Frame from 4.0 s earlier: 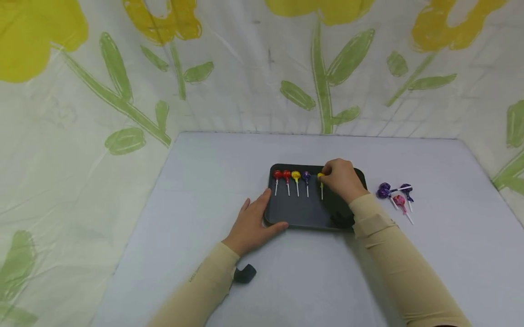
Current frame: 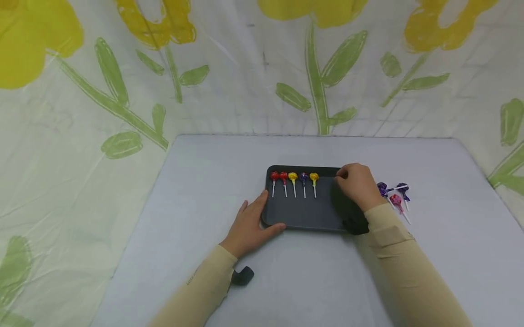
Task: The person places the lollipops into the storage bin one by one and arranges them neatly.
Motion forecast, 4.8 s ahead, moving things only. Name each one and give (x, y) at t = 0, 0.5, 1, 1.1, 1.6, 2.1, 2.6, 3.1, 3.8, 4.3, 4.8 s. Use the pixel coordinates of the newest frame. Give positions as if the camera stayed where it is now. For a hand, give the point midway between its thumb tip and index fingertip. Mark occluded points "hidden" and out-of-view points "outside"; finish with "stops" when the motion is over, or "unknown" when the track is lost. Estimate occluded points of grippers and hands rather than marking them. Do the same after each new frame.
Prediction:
pink lollipop: (398, 203) (398, 203) (398, 203) hidden hidden hidden hidden hidden (397, 197) (397, 195) (395, 191)
right hand: (333, 177) (343, 177) (347, 177) (349, 177) (363, 178) (379, 181) (386, 187) (389, 192) (390, 197) (391, 195) (387, 192)

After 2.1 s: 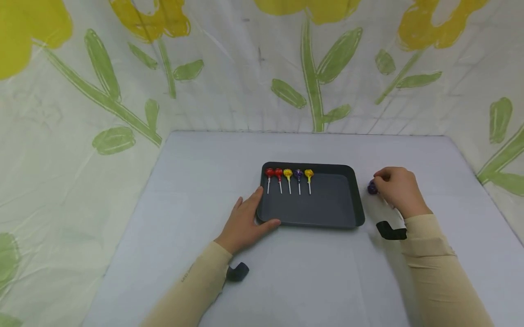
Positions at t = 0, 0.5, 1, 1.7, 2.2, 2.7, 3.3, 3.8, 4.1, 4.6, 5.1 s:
pink lollipop: hidden hidden hidden (390, 194) (390, 191) (388, 188) (381, 182) (370, 177) (363, 175) (352, 173) (338, 171)
right hand: (373, 178) (380, 184) (382, 189) (383, 194) (384, 192) (381, 189) (374, 181) (367, 174) (360, 172) (347, 168) (333, 166)

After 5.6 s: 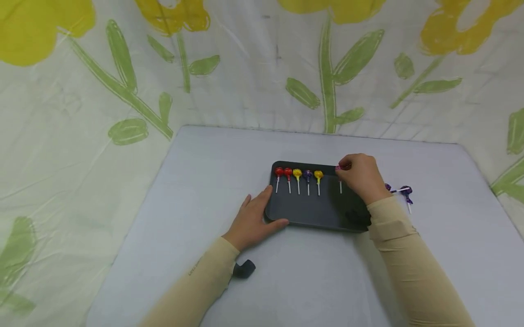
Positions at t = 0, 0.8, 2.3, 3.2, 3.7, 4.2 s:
pink lollipop: (339, 173) (331, 175) (328, 178) stops
right hand: (334, 168) (326, 174) (325, 176) (326, 182) (329, 180) (337, 179)

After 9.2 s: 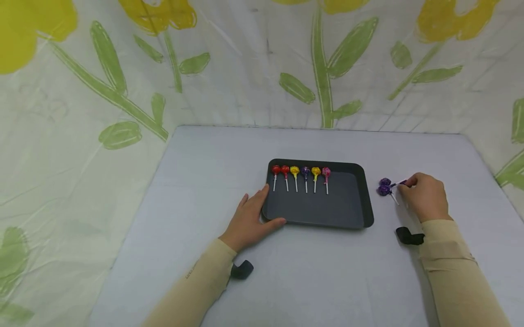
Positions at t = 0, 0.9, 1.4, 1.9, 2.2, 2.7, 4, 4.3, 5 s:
purple lollipop: (404, 184) (408, 190) (402, 182) (384, 177) (377, 178) (367, 175) (348, 177) (345, 176) (340, 176)
right hand: (402, 188) (407, 187) (400, 180) (382, 173) (371, 175) (360, 172) (343, 173) (340, 173) (336, 172)

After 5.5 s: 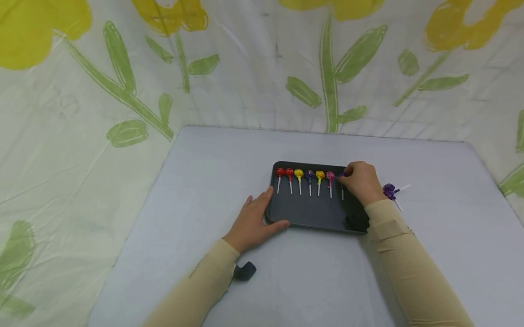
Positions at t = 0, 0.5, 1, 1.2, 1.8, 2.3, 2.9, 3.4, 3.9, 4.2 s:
right hand: (338, 177) (339, 176) (337, 177) (337, 176) (340, 175) (345, 174) (350, 174) (356, 175) (362, 176) (369, 175)

